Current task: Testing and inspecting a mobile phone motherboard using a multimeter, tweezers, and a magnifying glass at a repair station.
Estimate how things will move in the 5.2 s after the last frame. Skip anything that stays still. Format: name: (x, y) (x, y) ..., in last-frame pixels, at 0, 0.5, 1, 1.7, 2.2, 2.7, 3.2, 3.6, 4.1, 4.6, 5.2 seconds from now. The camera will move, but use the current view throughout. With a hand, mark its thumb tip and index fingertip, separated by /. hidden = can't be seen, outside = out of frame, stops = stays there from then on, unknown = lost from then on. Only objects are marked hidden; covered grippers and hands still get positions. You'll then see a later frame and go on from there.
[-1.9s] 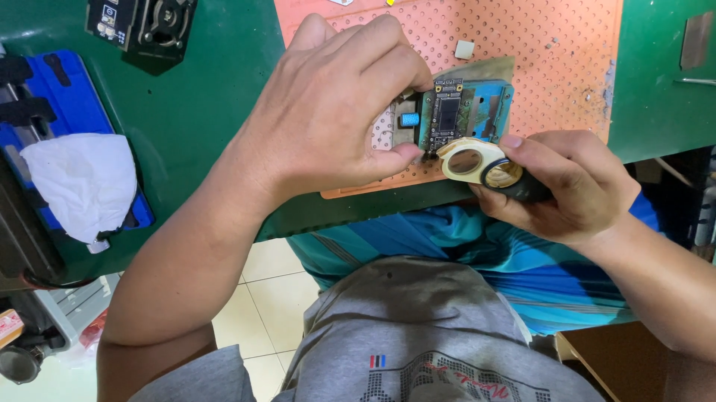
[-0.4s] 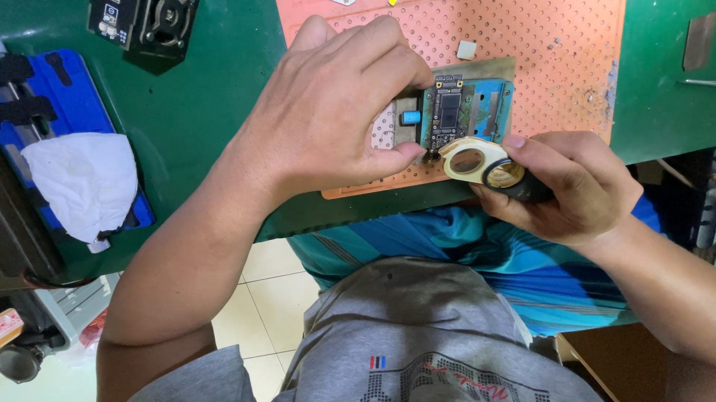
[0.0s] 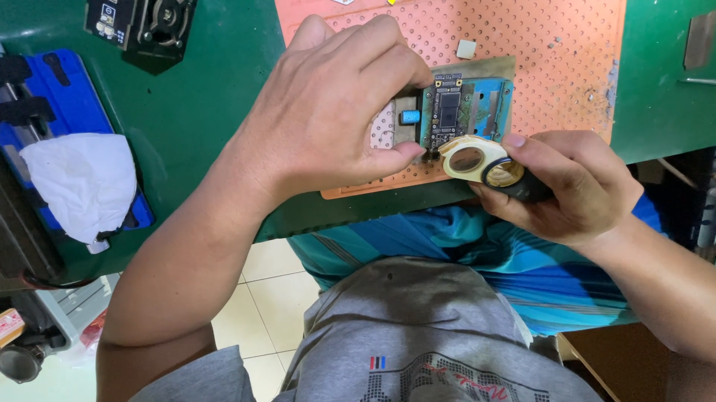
white and dark blue magnifying loupe: (497, 169) (496, 167) (496, 167) (498, 164) (530, 209) (709, 49) outside stops
small blue board holder with clamped phone motherboard: (459, 111) (458, 109) (459, 109) (464, 107) (477, 118) (483, 119) (484, 129) stops
left hand: (414, 147)/(417, 86) (414, 148)/(417, 82) (413, 147)/(417, 84) (418, 147)/(423, 84) (426, 160)/(432, 81) (433, 162)/(431, 85) (426, 122)/(439, 78) (436, 100)/(446, 75) (397, 67)/(422, 47) (408, 72)/(417, 52) (412, 61)/(418, 44)
right hand: (483, 183)/(516, 147) (483, 183)/(515, 143) (482, 182)/(515, 143) (481, 185)/(515, 141) (563, 238)/(568, 176) (714, 85)/outside outside outside outside outside outside

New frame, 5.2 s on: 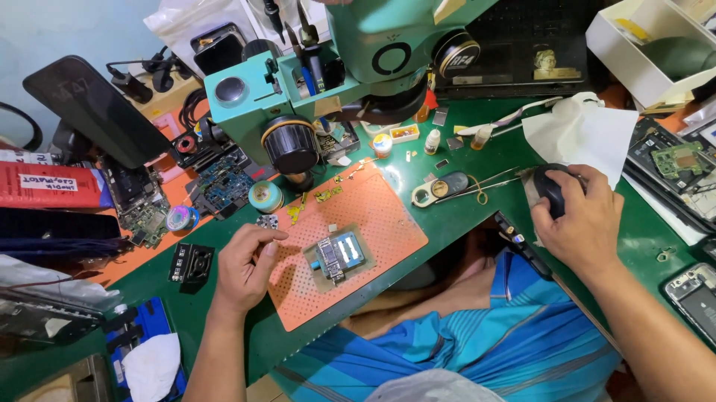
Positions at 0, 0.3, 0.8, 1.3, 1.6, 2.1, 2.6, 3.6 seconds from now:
left hand: (273, 244)/(285, 237) (276, 244)/(287, 238) (277, 244)/(287, 238) (272, 244)/(283, 238) (260, 243)/(275, 238) stops

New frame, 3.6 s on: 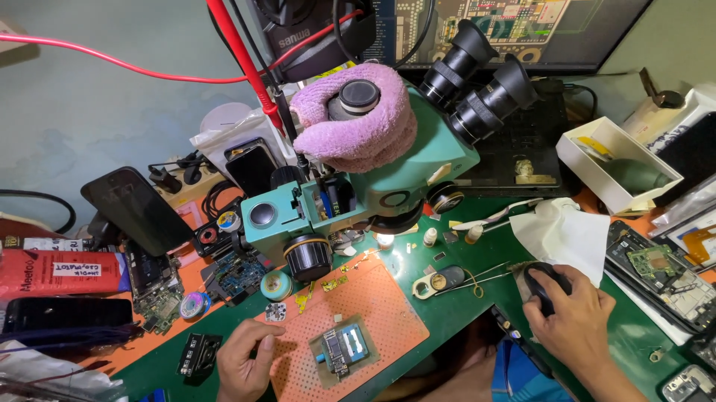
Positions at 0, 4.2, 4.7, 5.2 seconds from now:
small blue board holder with clamped phone motherboard: (345, 348) (335, 336) (328, 342) (333, 342)
left hand: (269, 335)/(282, 332) (325, 369)/(314, 334) (316, 369)/(300, 341) (323, 370)/(310, 340)

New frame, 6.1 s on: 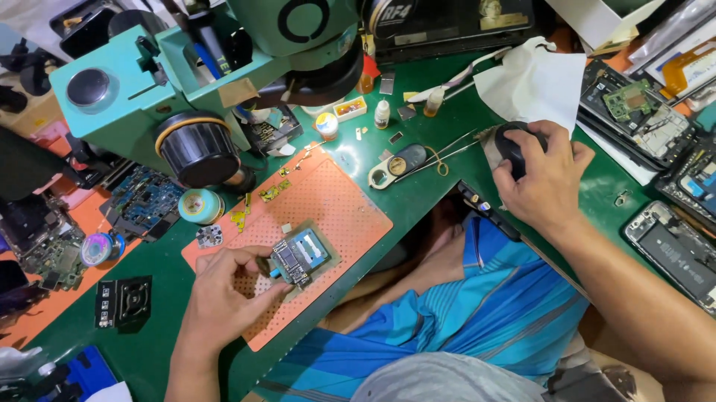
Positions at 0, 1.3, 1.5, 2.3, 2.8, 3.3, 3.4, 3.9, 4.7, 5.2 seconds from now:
right hand: (508, 161)/(510, 134) (516, 157)/(526, 120) (515, 158)/(522, 124) (515, 157)/(516, 129) (515, 158)/(515, 129) (515, 157)/(515, 129) (514, 158)/(516, 129) (515, 159)/(532, 125) (515, 158)/(527, 118) (515, 158)/(527, 126)

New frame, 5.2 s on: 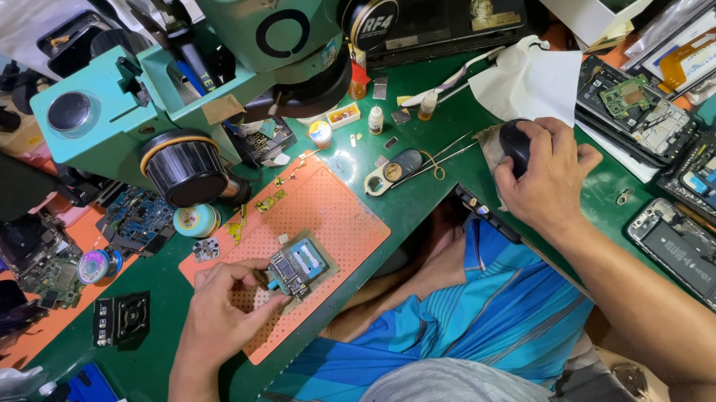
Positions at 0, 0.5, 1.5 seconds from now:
right hand: (511, 159)/(522, 126) (510, 157)/(513, 128) (507, 154)/(508, 126)

